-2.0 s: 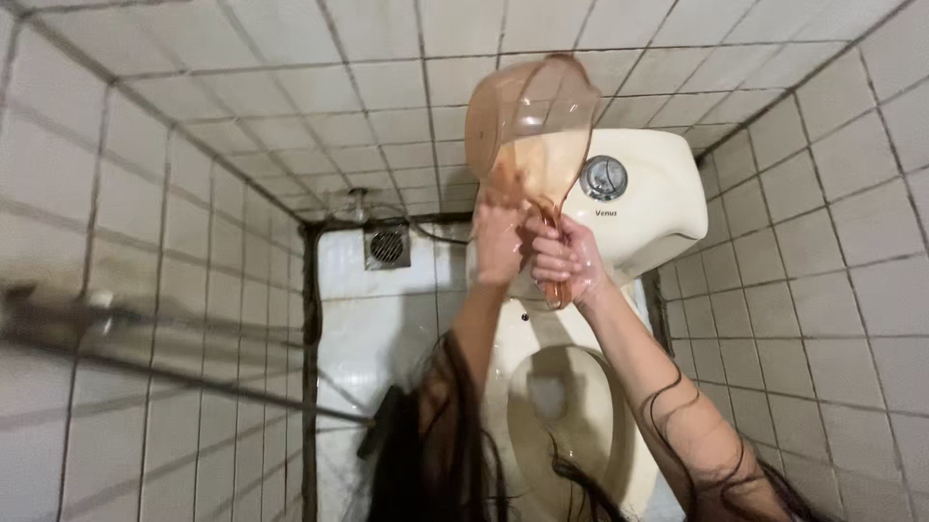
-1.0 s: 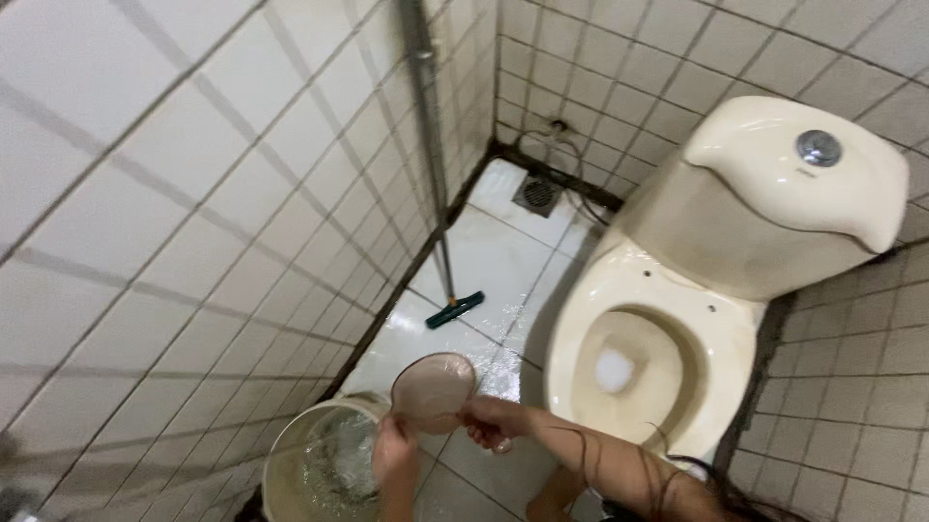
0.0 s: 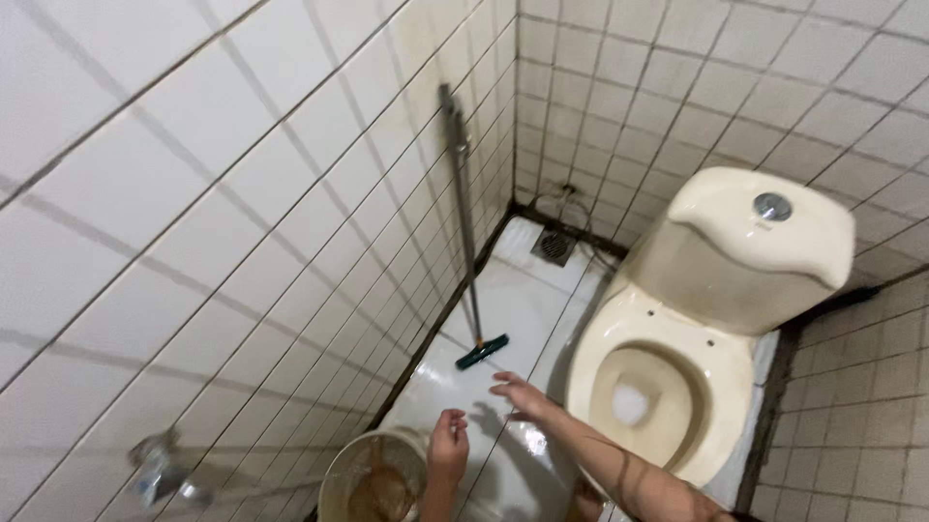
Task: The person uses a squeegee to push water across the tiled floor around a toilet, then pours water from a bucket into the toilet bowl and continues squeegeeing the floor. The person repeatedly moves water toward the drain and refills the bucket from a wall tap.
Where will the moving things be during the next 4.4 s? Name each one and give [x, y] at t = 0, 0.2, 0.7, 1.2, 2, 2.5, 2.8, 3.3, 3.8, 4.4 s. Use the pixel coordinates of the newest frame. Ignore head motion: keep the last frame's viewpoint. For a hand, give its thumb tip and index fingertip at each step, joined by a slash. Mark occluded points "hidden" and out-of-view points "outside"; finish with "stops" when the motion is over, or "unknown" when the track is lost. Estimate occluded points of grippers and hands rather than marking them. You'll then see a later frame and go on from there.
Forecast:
long-handled green floor squeegee: [466, 239] [466, 239] [460, 228] [459, 211] [553, 379] [581, 394] [593, 327] [614, 275] [631, 224] [638, 68]
left hand: [459, 424]/[460, 412] [488, 373]/[489, 358] [470, 250]/[441, 235] [469, 189]/[464, 191] [561, 382]/[556, 378] [590, 417]/[587, 418] [622, 368]/[616, 366] [645, 328]/[640, 326] [660, 231]/[664, 224] outside/[673, 33]
right hand: [494, 393]/[495, 379] [536, 351]/[545, 327] [531, 301]/[547, 281] [506, 246]/[528, 234] [542, 349]/[552, 376] [533, 431]/[535, 446] [573, 358]/[569, 373] [628, 304]/[624, 324] [628, 229]/[649, 200] [618, 94]/[658, 63]

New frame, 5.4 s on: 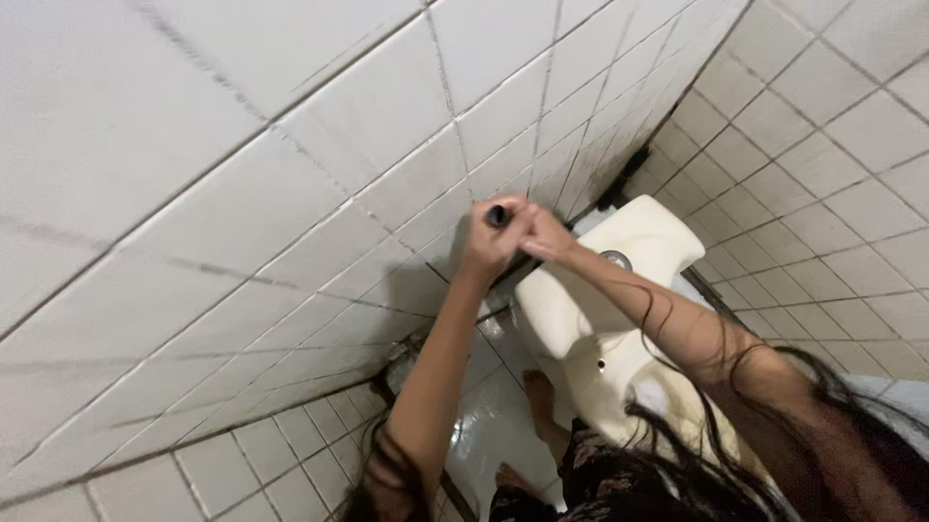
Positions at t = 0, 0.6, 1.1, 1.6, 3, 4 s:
long-handled green floor squeegee: [499, 223] [549, 249] [553, 234] [519, 234] [522, 261] [496, 263]
left hand: [529, 209]/[524, 225] [568, 216]/[559, 242] [564, 218]/[549, 242] [542, 201]/[526, 231] [544, 229]/[534, 255] [519, 234]/[505, 257]
right hand: [508, 232]/[498, 214] [538, 259]/[534, 257] [512, 276]/[508, 267] [512, 251]/[517, 246] [524, 259]/[528, 257] [483, 276]/[481, 283]

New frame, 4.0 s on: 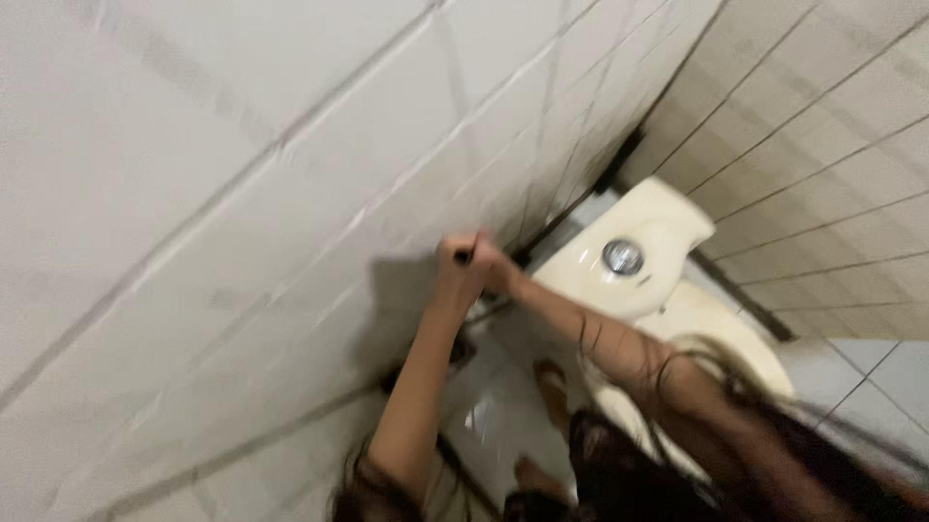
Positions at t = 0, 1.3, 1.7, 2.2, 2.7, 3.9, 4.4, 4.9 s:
long-handled green floor squeegee: [466, 258] [510, 267] [519, 243] [510, 263] [470, 266] [473, 261] [450, 274] [413, 325]
left hand: [486, 233]/[473, 258] [536, 240]/[523, 265] [537, 230]/[525, 253] [534, 255]/[526, 270] [492, 245]/[477, 269] [493, 239]/[487, 257] [467, 253]/[455, 276] [450, 319]/[444, 350]
right hand: [455, 267]/[454, 273] [510, 269]/[504, 261] [502, 266]/[500, 255] [508, 261]/[502, 263] [471, 269]/[469, 269] [479, 259]/[481, 251] [467, 252]/[453, 263] [429, 311]/[426, 307]

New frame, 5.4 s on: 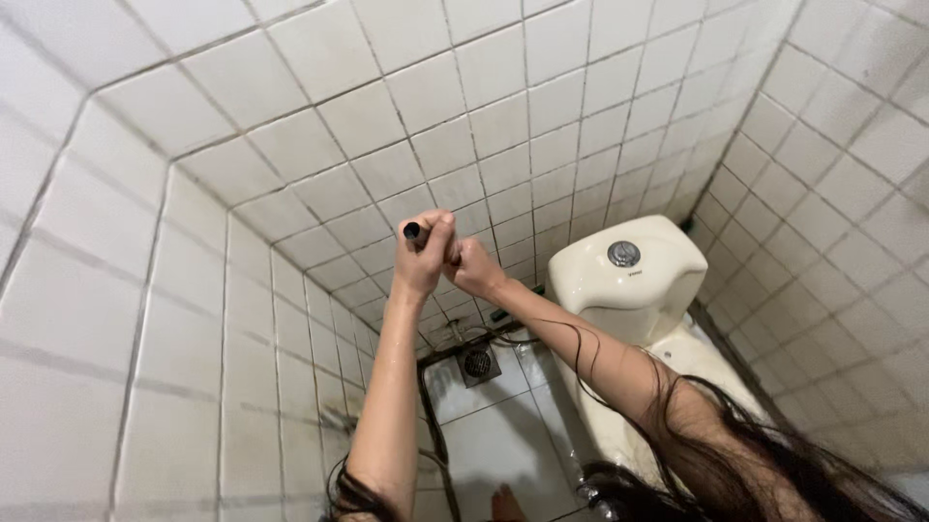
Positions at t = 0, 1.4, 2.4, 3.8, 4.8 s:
long-handled green floor squeegee: [447, 262] outside outside outside [577, 474]
left hand: [450, 217]/[449, 246] outside outside outside [637, 519]/outside
right hand: [448, 265]/[455, 272] outside outside outside [573, 516]/[590, 515]

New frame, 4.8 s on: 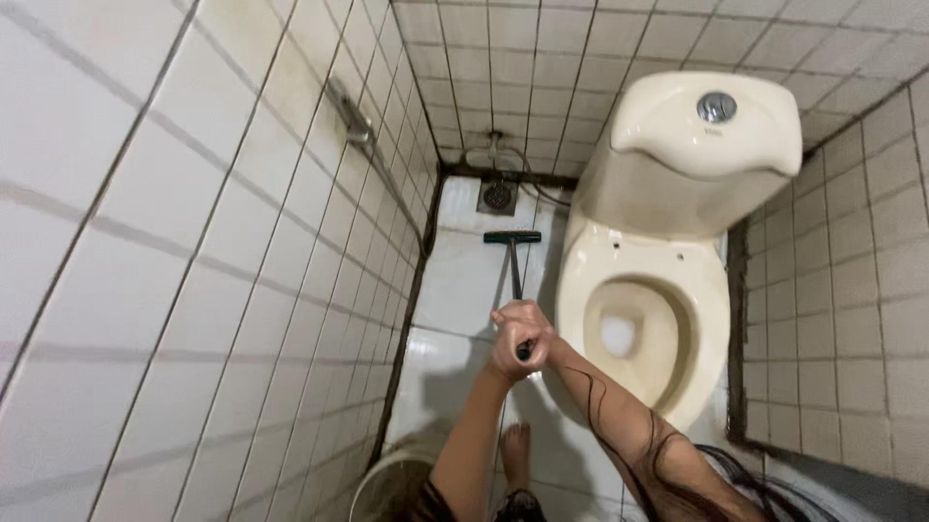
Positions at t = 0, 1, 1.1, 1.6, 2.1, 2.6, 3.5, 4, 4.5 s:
long-handled green floor squeegee: [515, 287] [533, 423] [544, 474] [586, 515] [526, 355] [492, 257] [567, 430] [550, 315] [525, 245]
left hand: [545, 335]/[532, 350] [580, 412]/[550, 436] [599, 458]/[563, 487] [624, 521]/outside [543, 411]/[542, 414] [511, 303]/[504, 326] [621, 467]/[615, 472] [588, 375]/[576, 389] [559, 304]/[553, 314]
right hand: [494, 319]/[509, 327] [506, 412]/[503, 403] [509, 434]/[504, 424] [544, 496]/[541, 489] [506, 403]/[503, 394] [469, 302]/[489, 310] [537, 435]/[537, 431] [529, 359]/[537, 364] [516, 311]/[519, 303]

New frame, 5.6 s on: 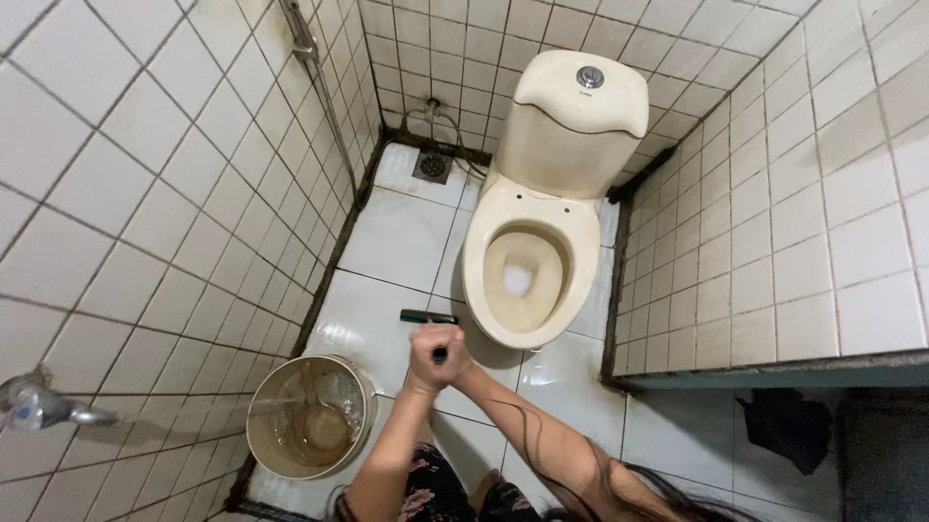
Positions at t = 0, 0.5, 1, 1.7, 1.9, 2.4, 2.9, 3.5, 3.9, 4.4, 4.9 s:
long-handled green floor squeegee: [434, 334] [399, 253] [421, 195] [404, 266] [426, 319] [432, 279] [424, 185] [401, 239] [409, 340] [444, 293] [427, 188]
left hand: [459, 331]/[454, 344] [402, 214]/[399, 238] [426, 222]/[422, 229] [424, 250]/[417, 264] [447, 341]/[437, 346] [446, 316]/[435, 337] [423, 219]/[414, 237] [421, 225]/[417, 234] [456, 348]/[447, 355] [467, 325]/[460, 343] [444, 219]/[435, 238]
right hand: [424, 336]/[418, 346] [380, 255]/[387, 255] [398, 233]/[411, 235] [388, 279]/[395, 278] [399, 346]/[410, 349] [404, 323]/[423, 333] [394, 232]/[408, 241] [379, 251]/[387, 257] [399, 349]/[402, 353] [426, 335]/[443, 338] [410, 236]/[426, 242]

